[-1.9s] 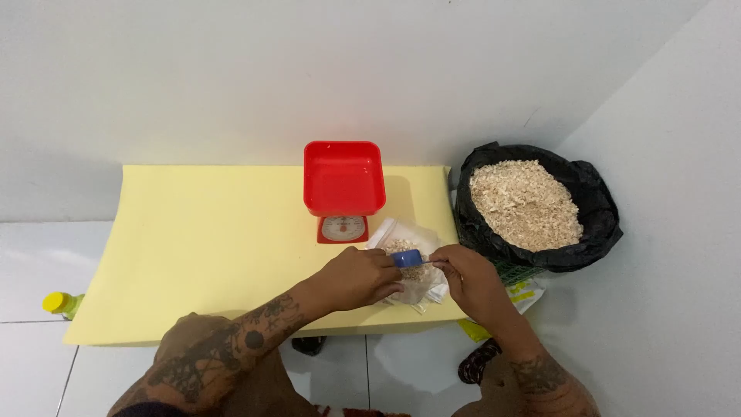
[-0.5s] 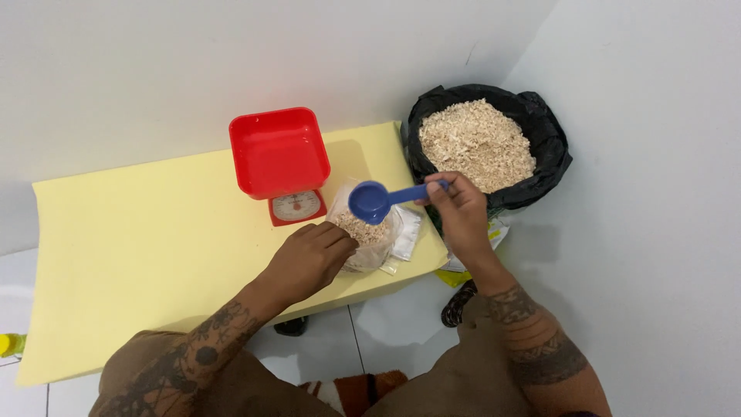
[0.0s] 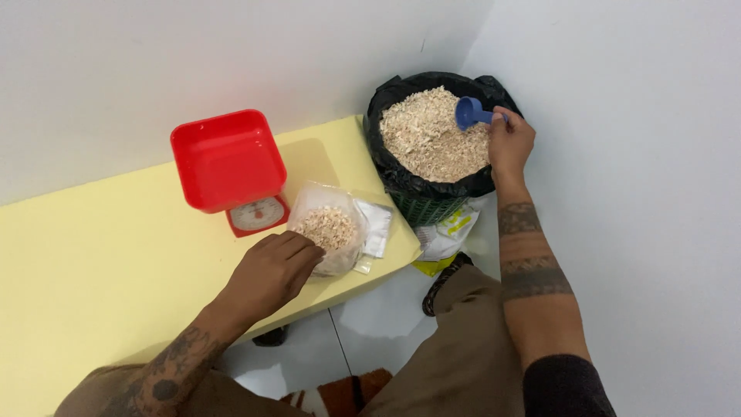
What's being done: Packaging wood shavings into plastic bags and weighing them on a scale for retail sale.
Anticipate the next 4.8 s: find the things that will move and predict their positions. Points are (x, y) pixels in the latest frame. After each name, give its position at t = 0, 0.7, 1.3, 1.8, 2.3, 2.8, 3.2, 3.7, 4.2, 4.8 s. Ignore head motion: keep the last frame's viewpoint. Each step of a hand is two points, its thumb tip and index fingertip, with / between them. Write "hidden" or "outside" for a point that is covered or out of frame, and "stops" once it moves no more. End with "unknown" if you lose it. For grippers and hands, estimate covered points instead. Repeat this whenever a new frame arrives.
blue plastic measuring scoop: (477, 114) (448, 130) (456, 140) (462, 147) (467, 121) (449, 126) (459, 141) (474, 132) (460, 144) (479, 125)
clear plastic bag of wood shavings: (326, 229) (326, 226) (327, 228) (329, 220) (349, 206) stops
left hand: (315, 258)/(317, 257) (317, 254)/(318, 255) (320, 258)/(322, 255) (315, 236)/(320, 234) (332, 226)/(335, 226) (331, 234)/(332, 232) stops
right hand: (500, 115)/(497, 107) (450, 148)/(444, 140) (459, 143)/(457, 144) (464, 146)/(470, 154) (478, 120)/(472, 117) (461, 125)/(458, 124) (464, 143)/(464, 148) (479, 138)/(481, 138) (472, 136)/(467, 136) (519, 128)/(512, 124)

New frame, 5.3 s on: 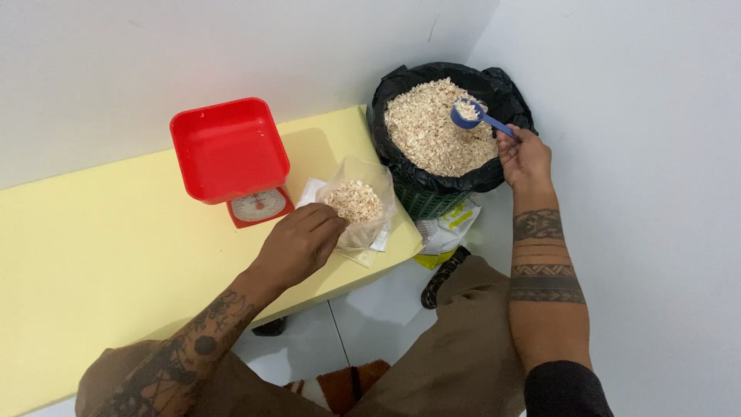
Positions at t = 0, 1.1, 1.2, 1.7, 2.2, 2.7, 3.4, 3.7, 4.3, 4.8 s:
blue plastic measuring scoop: (479, 117) (356, 179) (356, 194) (352, 210) (339, 210) (345, 211) (341, 198) (335, 207) (332, 237) (347, 236)
clear plastic bag of wood shavings: (355, 204) (351, 204) (350, 207) (347, 225) (345, 229) (346, 225) (336, 214) (329, 219) (329, 247) (341, 248)
left hand: (337, 227)/(342, 222) (336, 226)/(335, 222) (335, 226)/(334, 221) (359, 274)/(322, 195) (338, 273)/(325, 214) (341, 269)/(332, 216) (345, 246)/(312, 204) (341, 253)/(304, 214) (352, 273)/(302, 239) (369, 286)/(318, 248)
right hand: (520, 128)/(510, 127) (392, 180)/(374, 170) (387, 189)/(367, 182) (382, 197)/(367, 190) (371, 203)/(357, 200) (358, 209)/(357, 207) (359, 203)/(368, 197) (350, 209)/(352, 198) (345, 229)/(350, 227) (368, 224)/(370, 220)

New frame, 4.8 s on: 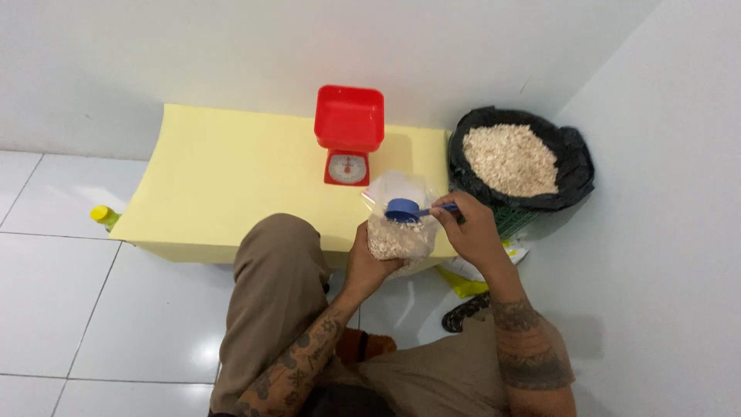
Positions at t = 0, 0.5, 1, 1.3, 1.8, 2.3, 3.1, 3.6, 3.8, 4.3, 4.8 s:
blue plastic measuring scoop: (413, 211) (486, 207) (490, 168) (471, 114) (455, 107) (458, 137) (452, 129) (443, 120) (449, 120) (450, 108) (463, 120)
clear plastic bag of wood shavings: (401, 225) (471, 214) (468, 183) (457, 136) (434, 144) (439, 154) (437, 153) (429, 152) (430, 154) (421, 139) (439, 165)
left hand: (413, 261)/(381, 221) (460, 265)/(430, 201) (459, 228)/(436, 174) (459, 174)/(429, 132) (433, 177)/(407, 144) (432, 188)/(416, 147) (434, 184)/(416, 150) (438, 180)/(415, 149) (439, 183)/(418, 148) (442, 199)/(425, 161) (443, 197)/(422, 159)
right hand: (434, 205)/(435, 206) (518, 217)/(522, 219) (515, 167)/(520, 171) (492, 109)/(490, 117) (496, 99)/(480, 107) (495, 132)/(478, 139) (483, 114)/(473, 118) (461, 104)/(452, 122) (464, 112)/(456, 117) (443, 106)/(442, 103) (471, 98)/(479, 126)

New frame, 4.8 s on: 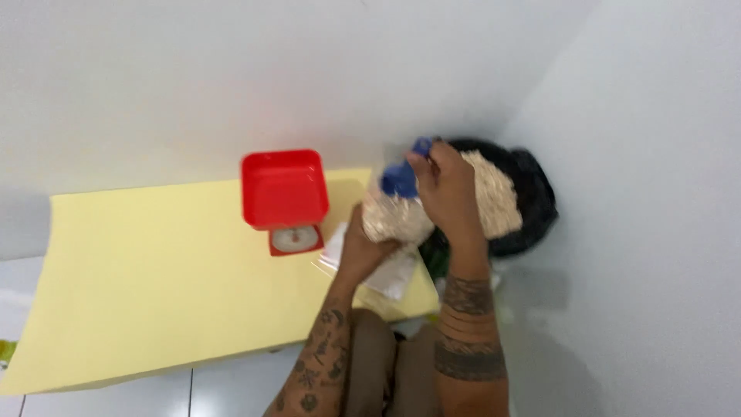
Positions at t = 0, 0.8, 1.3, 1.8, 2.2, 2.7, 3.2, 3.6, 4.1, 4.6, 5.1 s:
blue plastic measuring scoop: (404, 175) (395, 190) (400, 184) (458, 169) (503, 151) (494, 194) (495, 191) (504, 185) (503, 184) (483, 161) (423, 185)
left hand: (406, 246)/(376, 204) (404, 243)/(381, 207) (403, 245)/(379, 208) (400, 249)/(377, 214) (406, 249)/(378, 209) (405, 244)/(378, 203) (404, 242)/(378, 208) (404, 243)/(378, 206) (406, 246)/(378, 212) (402, 256)/(382, 218) (402, 249)/(376, 213)
right hand: (407, 154)/(425, 175) (411, 180)/(401, 184) (428, 181)/(414, 188) (505, 176)/(503, 172) (540, 158)/(534, 156) (501, 186)/(491, 193) (532, 195)/(525, 194) (541, 194)/(534, 192) (538, 195)/(531, 193) (525, 173)/(517, 166) (455, 180)/(443, 178)

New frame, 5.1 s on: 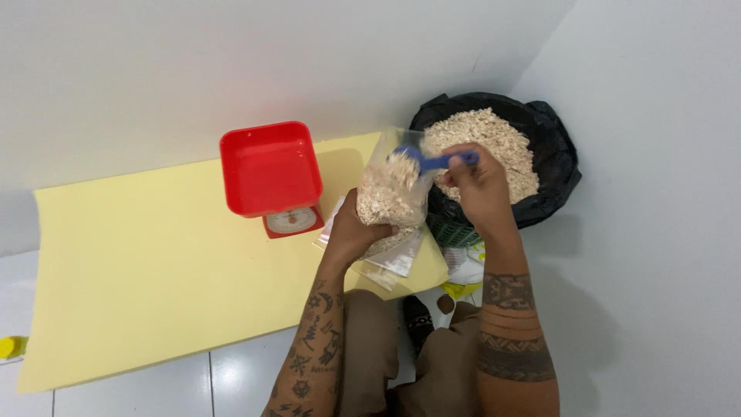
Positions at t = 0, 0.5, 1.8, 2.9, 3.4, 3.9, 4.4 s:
blue plastic measuring scoop: (424, 162) (413, 156) (411, 177) (413, 176) (412, 170) (406, 175) (401, 181)
right hand: (457, 156)/(446, 154) (441, 158)/(433, 153) (432, 172)/(424, 171) (441, 166)/(427, 170) (446, 165)/(433, 170) (441, 167)/(428, 171) (432, 176)/(420, 179)

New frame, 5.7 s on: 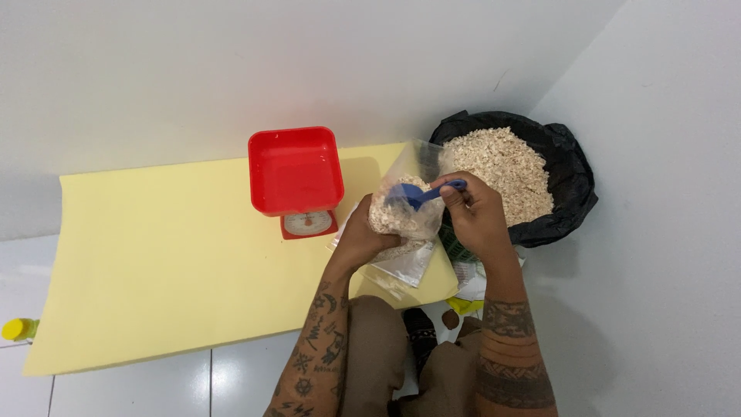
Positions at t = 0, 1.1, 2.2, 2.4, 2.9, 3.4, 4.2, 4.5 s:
blue plastic measuring scoop: (418, 196) (394, 206) (398, 211) (417, 196) (412, 187) (417, 178) (482, 161) (518, 166)
clear plastic bag of wood shavings: (406, 203) (394, 222) (393, 219) (395, 219) (395, 215) (397, 206) (407, 211) (411, 211)
left hand: (403, 242)/(388, 201) (393, 259)/(375, 200) (391, 255)/(377, 201) (391, 254)/(376, 201) (396, 255)/(376, 200) (397, 243)/(378, 199) (410, 246)/(380, 196) (418, 243)/(386, 200)
right hand: (448, 182)/(435, 186) (410, 198)/(405, 194) (412, 202)/(410, 195) (432, 187)/(426, 182) (438, 185)/(427, 183) (448, 185)/(436, 179) (542, 160)/(523, 154) (574, 166)/(558, 160)

